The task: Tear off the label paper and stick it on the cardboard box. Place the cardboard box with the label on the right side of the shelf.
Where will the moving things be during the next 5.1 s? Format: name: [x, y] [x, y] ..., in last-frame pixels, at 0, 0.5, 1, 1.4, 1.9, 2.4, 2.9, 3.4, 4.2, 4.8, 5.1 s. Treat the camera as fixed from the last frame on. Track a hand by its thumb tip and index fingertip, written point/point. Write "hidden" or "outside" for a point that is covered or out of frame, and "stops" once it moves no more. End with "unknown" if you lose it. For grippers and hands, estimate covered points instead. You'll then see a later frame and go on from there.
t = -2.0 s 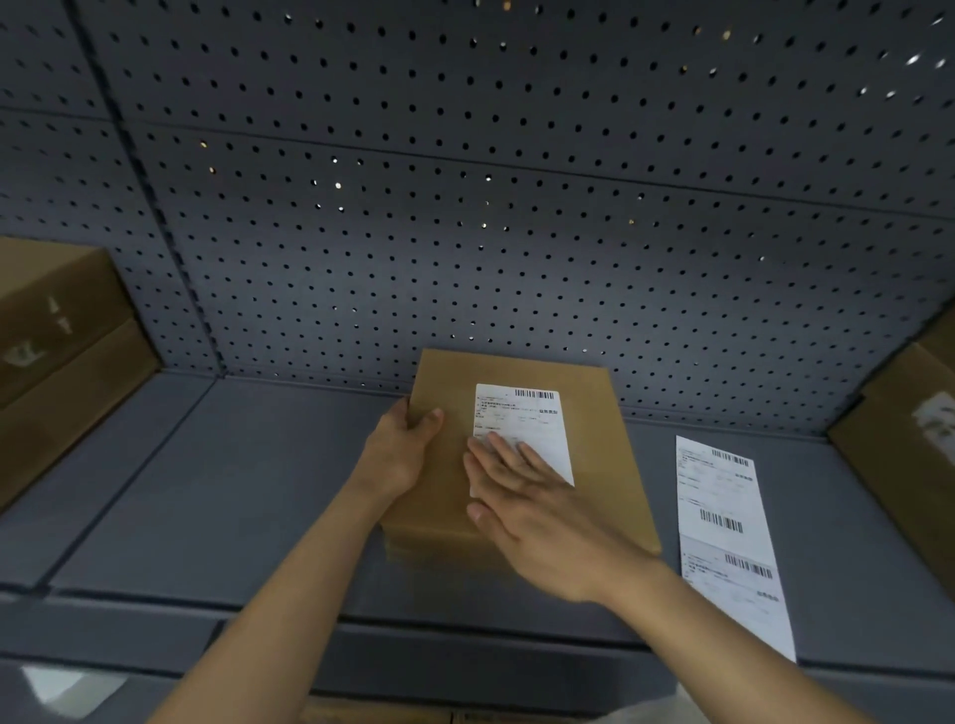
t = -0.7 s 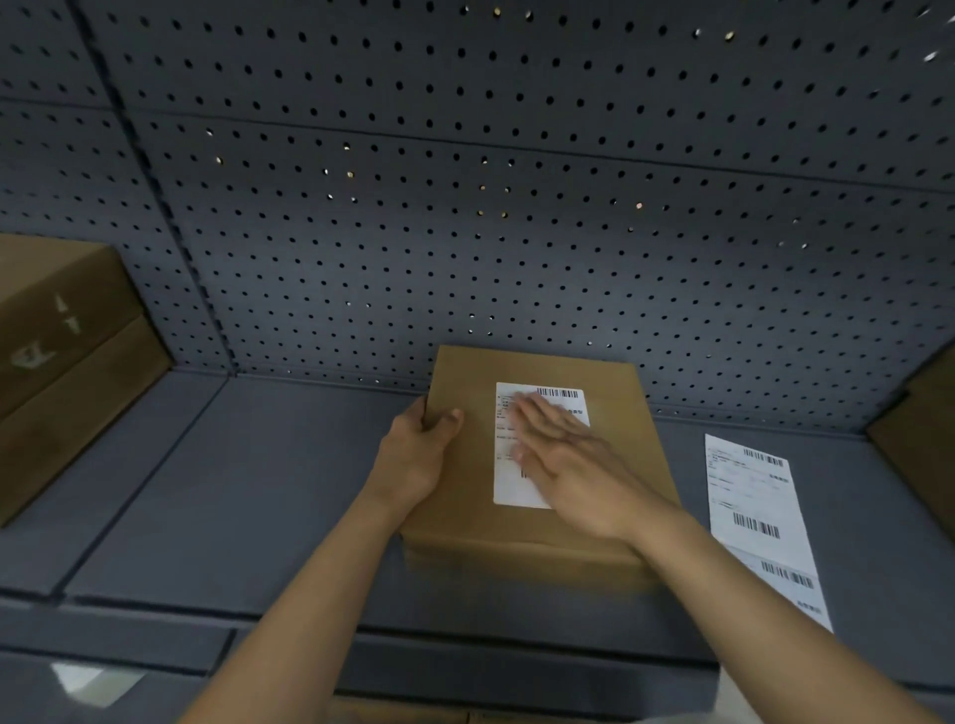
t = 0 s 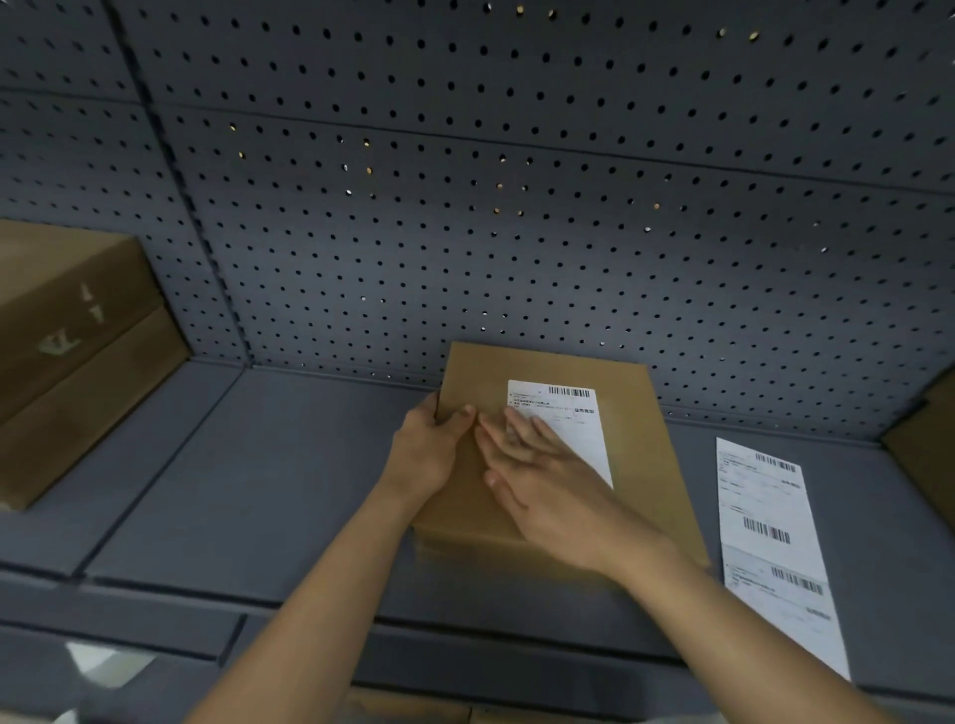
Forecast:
cardboard box with white label: [555, 455] [555, 455] [551, 474] [581, 479] [814, 592] outside outside outside outside outside outside
left hand: [471, 403]/[475, 407] [468, 392]/[433, 380] [452, 454]/[465, 431] [474, 460]/[491, 430] [672, 558]/[693, 499] outside outside outside outside outside outside
right hand: [487, 468]/[475, 415] [585, 436]/[575, 395] [646, 474]/[666, 445] [698, 499]/[700, 457] outside outside unknown

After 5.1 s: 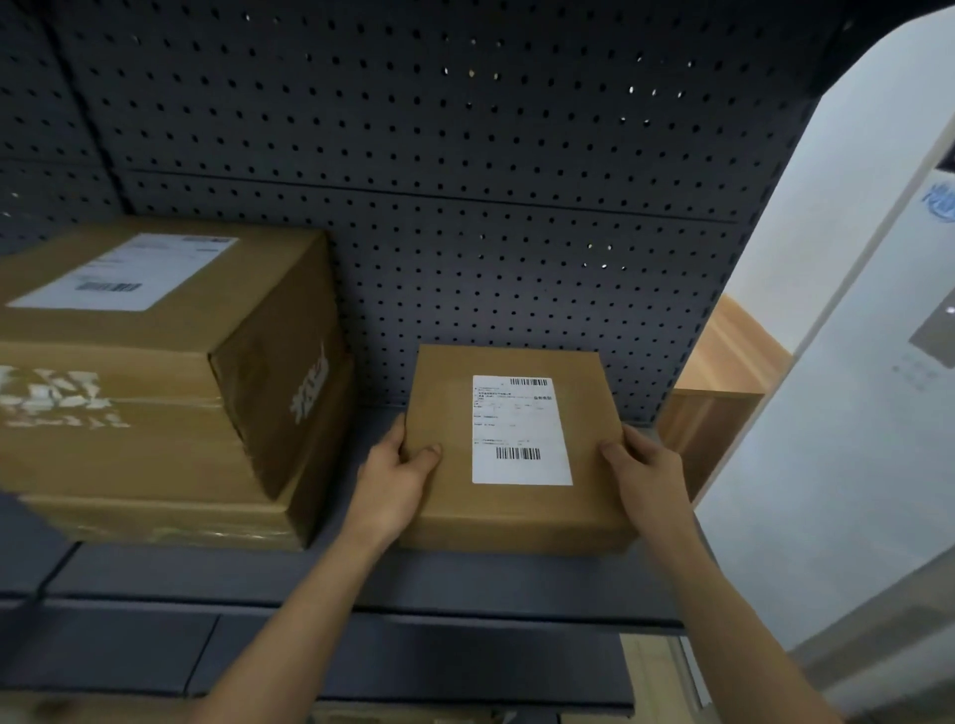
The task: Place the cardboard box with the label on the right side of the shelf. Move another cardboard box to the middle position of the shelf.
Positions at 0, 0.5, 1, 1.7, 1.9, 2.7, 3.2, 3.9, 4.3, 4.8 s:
cardboard box with white label: [515, 445] [503, 464] [500, 460] [520, 449] [520, 449] hidden hidden hidden hidden hidden
left hand: [439, 443]/[431, 408] [425, 454]/[408, 422] [430, 451]/[419, 435] [174, 573]/[181, 581] outside unknown
right hand: [607, 440]/[596, 425] [596, 456]/[584, 440] [592, 455]/[585, 448] [308, 522]/[309, 516] [44, 613]/[67, 607] outside outside outside outside outside

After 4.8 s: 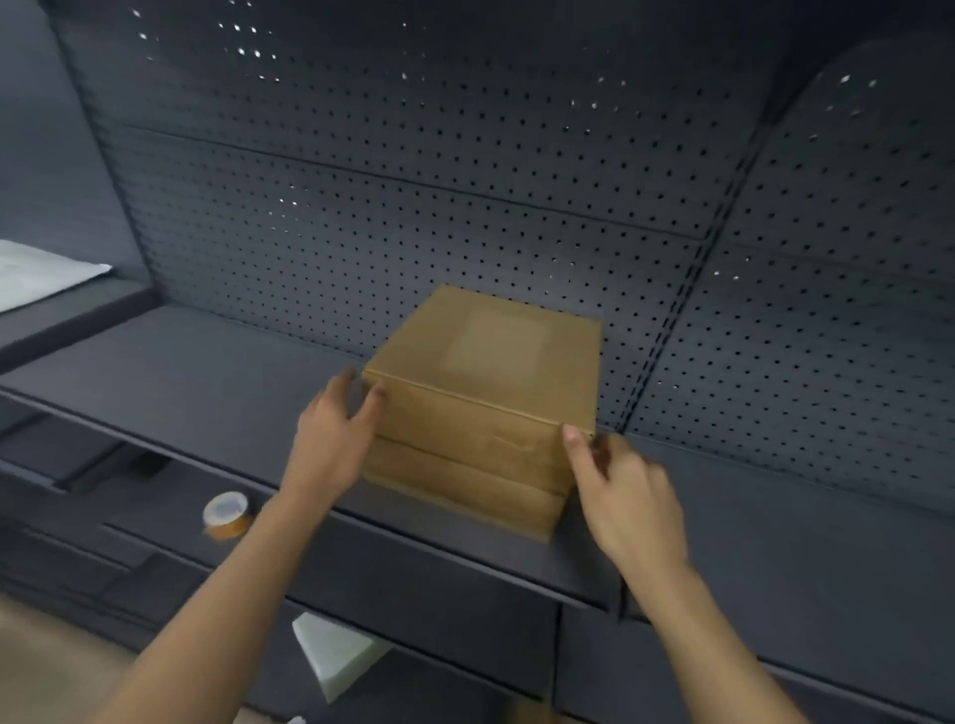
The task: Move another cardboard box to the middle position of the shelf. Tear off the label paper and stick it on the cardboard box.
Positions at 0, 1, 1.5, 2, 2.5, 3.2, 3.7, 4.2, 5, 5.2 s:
taped brown cardboard box: [486, 381] [602, 408] [914, 536] outside outside outside outside stops
left hand: [382, 379]/[355, 364] [504, 407]/[501, 409] [859, 540]/[814, 505] [947, 595]/[917, 569] [914, 565]/[888, 546] [911, 572]/[877, 561] outside outside outside outside
right hand: [571, 430]/[590, 477] [711, 470]/[699, 463] outside outside outside outside outside outside outside outside

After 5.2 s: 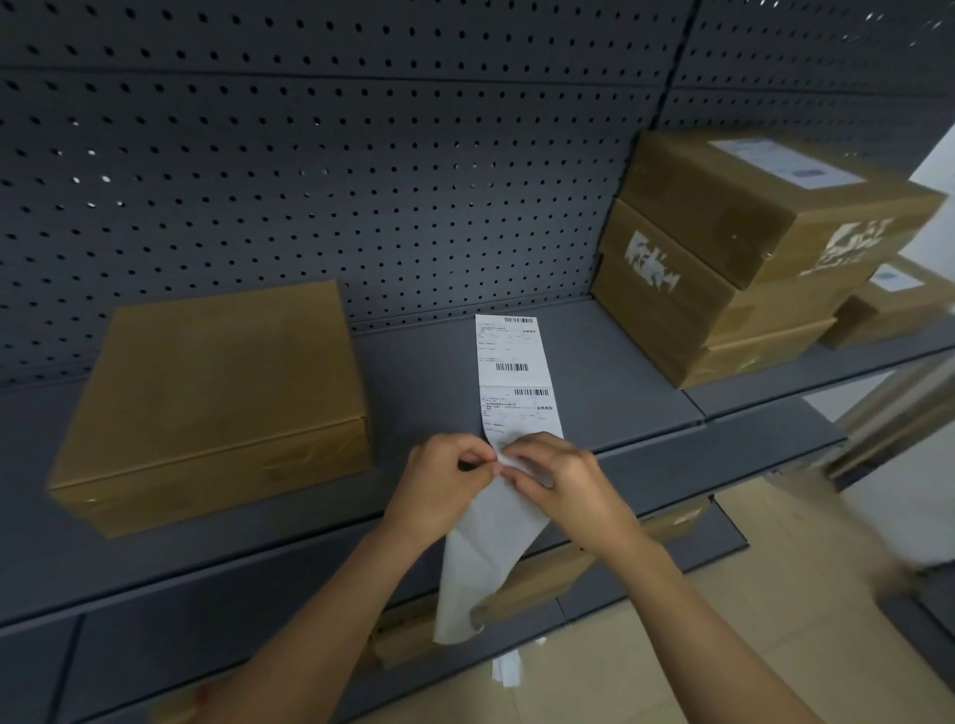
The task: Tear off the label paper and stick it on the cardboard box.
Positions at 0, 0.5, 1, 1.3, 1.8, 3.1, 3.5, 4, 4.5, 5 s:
label backing paper strip: [507, 478] [508, 481] [515, 482] [514, 485] [489, 476] [479, 476] [463, 460] stops
white barcode shipping label: [521, 415] [521, 416] [523, 411] [550, 402] [575, 400] [606, 357] [539, 348] [444, 334] [368, 354] [248, 340]
left hand: [494, 463]/[497, 458] [498, 462]/[506, 461] [504, 443]/[505, 454] [479, 439]/[487, 455] [439, 440]/[452, 450] [437, 452]/[441, 464] [450, 410]/[459, 411] [425, 351]/[441, 350] [323, 348]/[351, 361] [144, 333]/[178, 343]
right hand: [504, 471]/[504, 452] [514, 461]/[505, 455] [541, 432]/[532, 435] [595, 398]/[582, 407] [630, 383]/[618, 396] [660, 356]/[643, 355] [610, 341]/[590, 343] [494, 392]/[488, 375] [391, 431]/[406, 390] [270, 337]/[271, 333]

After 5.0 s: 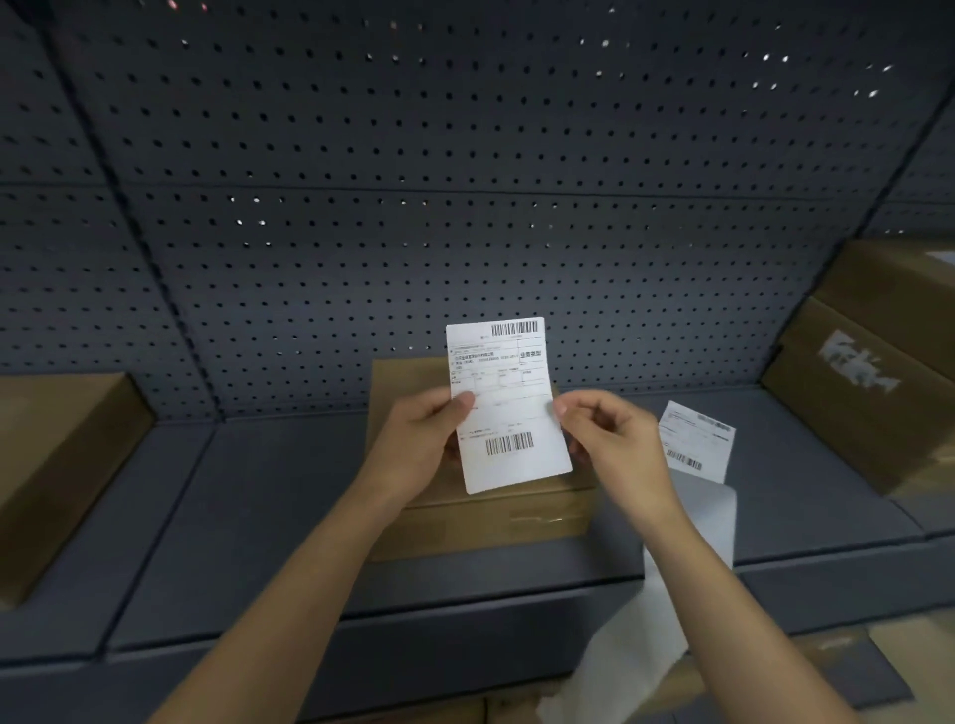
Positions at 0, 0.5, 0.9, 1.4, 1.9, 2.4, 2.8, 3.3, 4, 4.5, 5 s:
white barcode shipping label: [506, 403] [480, 403] [478, 405] [479, 394] [477, 402] [478, 406] [478, 406] [478, 414] [476, 422] stops
left hand: [466, 394]/[488, 405] [445, 400]/[465, 415] [447, 415]/[460, 415] [446, 420]/[434, 388] [451, 443]/[434, 377] [449, 459]/[437, 374] [450, 457]/[442, 372] [446, 452]/[434, 378] [448, 412]/[413, 391] [436, 377]/[407, 376] [404, 404]/[389, 404]
right hand: [556, 407]/[556, 404] [526, 402]/[525, 415] [522, 401]/[522, 413] [507, 419]/[515, 407] [509, 430]/[515, 411] [510, 437]/[517, 417] [509, 437]/[518, 417] [512, 433]/[523, 385] [496, 400]/[515, 396] [498, 368]/[521, 378] [473, 433]/[457, 405]

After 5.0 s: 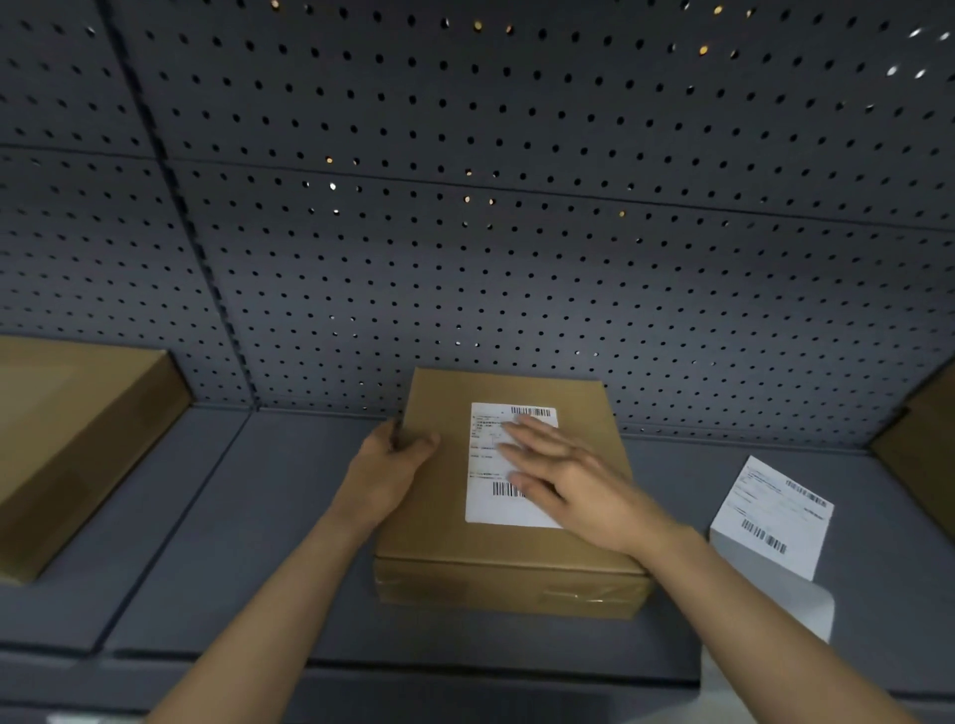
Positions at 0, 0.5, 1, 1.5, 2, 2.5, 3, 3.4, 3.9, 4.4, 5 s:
left hand: [440, 427]/[424, 421] [430, 425]/[435, 421] [428, 426]/[435, 423] [426, 425]/[431, 421] [427, 427]/[433, 426] [427, 424]/[429, 416] [429, 428]/[437, 421] [428, 428]/[437, 422] [428, 427]/[436, 424] [432, 425]/[435, 421] [412, 492]/[430, 477]
right hand: [513, 476]/[498, 435] [515, 430]/[529, 387] [483, 496]/[477, 438] [499, 429]/[504, 387] [456, 495]/[457, 436] [485, 427]/[489, 387] [470, 467]/[451, 424] [457, 438]/[456, 395] [492, 447]/[496, 402] [516, 418]/[518, 402] [609, 491]/[620, 458]

